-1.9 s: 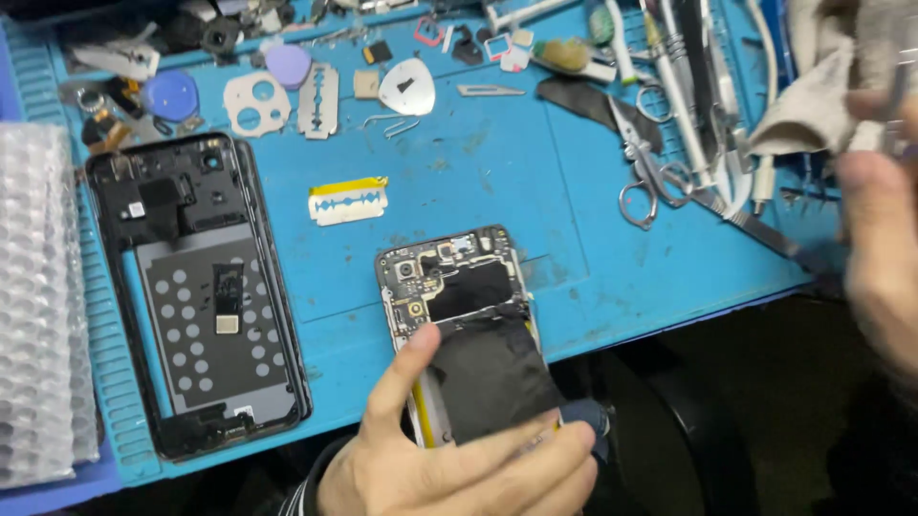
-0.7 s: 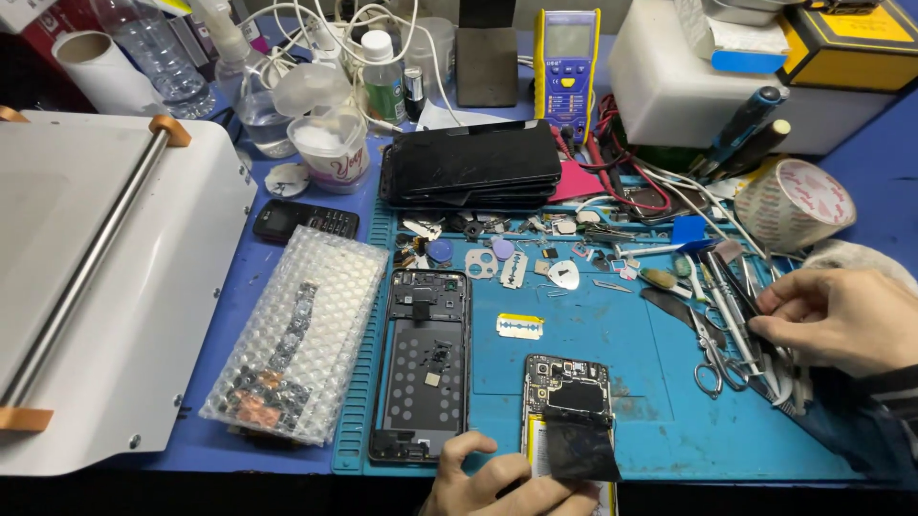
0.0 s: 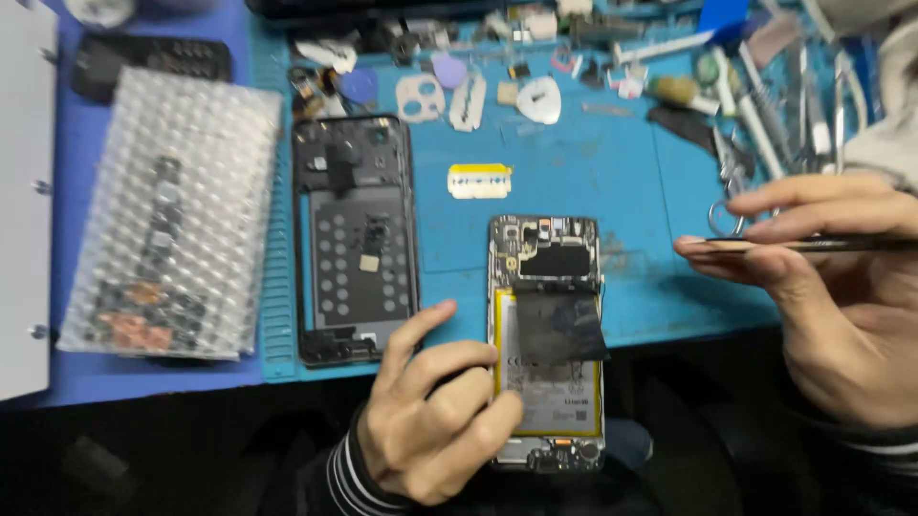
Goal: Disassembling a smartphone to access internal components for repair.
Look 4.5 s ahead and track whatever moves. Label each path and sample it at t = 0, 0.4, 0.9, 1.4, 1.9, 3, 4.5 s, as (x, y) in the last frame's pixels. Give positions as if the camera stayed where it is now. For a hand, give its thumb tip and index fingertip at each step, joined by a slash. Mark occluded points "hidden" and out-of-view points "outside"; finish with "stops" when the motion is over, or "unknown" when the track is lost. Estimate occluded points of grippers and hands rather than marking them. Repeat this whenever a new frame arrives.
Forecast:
opened smartphone with exposed board and battery: (546, 344) (530, 345) (506, 330) (515, 332) (519, 343) (505, 341) (512, 345)
black tweezers: (810, 245) (734, 307) hidden hidden hidden (664, 293) (632, 335)
left hand: (514, 404)/(516, 399) (573, 403)/(585, 382) (541, 364)/(538, 344) (539, 353)/(547, 340) (530, 350)/(547, 344) (523, 340)/(526, 351) (544, 358)/(536, 365)
right hand: (758, 246)/(787, 210) (683, 313)/(710, 288) (710, 319)/(697, 321) (650, 281)/(636, 298) (665, 293)/(654, 303) (669, 294)/(663, 272) (581, 340)/(593, 288)

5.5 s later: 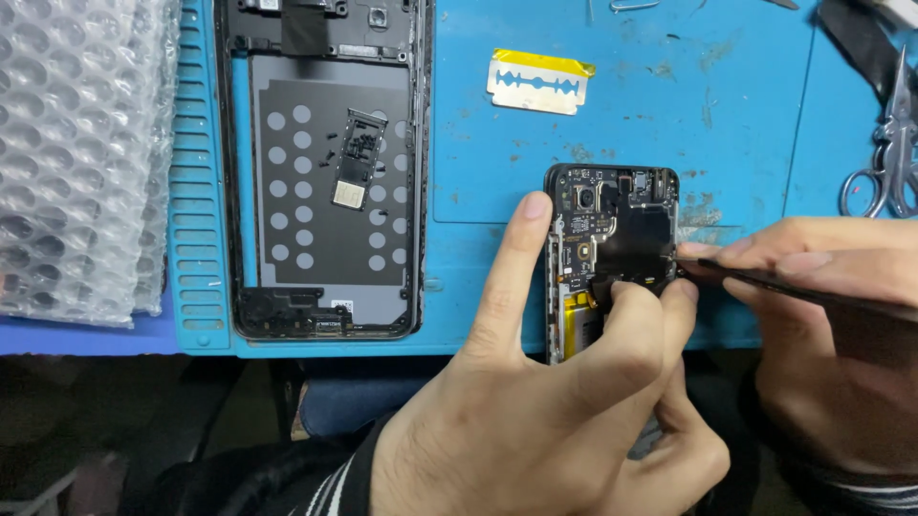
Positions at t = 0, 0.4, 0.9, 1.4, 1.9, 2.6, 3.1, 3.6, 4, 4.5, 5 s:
opened smartphone with exposed board and battery: (611, 333) (604, 336) (607, 336) (609, 335) (609, 340) (613, 344) (623, 351) (649, 364) (653, 368) (774, 459) (720, 332)
black tweezers: (810, 295) (810, 297) (818, 307) (810, 340) (833, 288) (856, 269) (914, 282) outside outside outside outside
left hand: (649, 350)/(653, 392) (648, 351)/(660, 392) (647, 352)/(648, 388) (652, 342)/(662, 380) (663, 366)/(664, 382) (666, 372)/(679, 375) (678, 374)/(687, 383) (674, 376)/(741, 360) (674, 384)/(770, 388) (741, 392)/outside (724, 345)/outside
right hand: (744, 261)/(802, 265) (744, 261)/(809, 262) (750, 270)/(810, 267) (737, 280)/(771, 279) (760, 272)/(827, 260) (767, 259)/(853, 246) (785, 261)/(898, 233) (806, 262)/outside outside (802, 389)/(885, 346) (755, 363)/(758, 329)

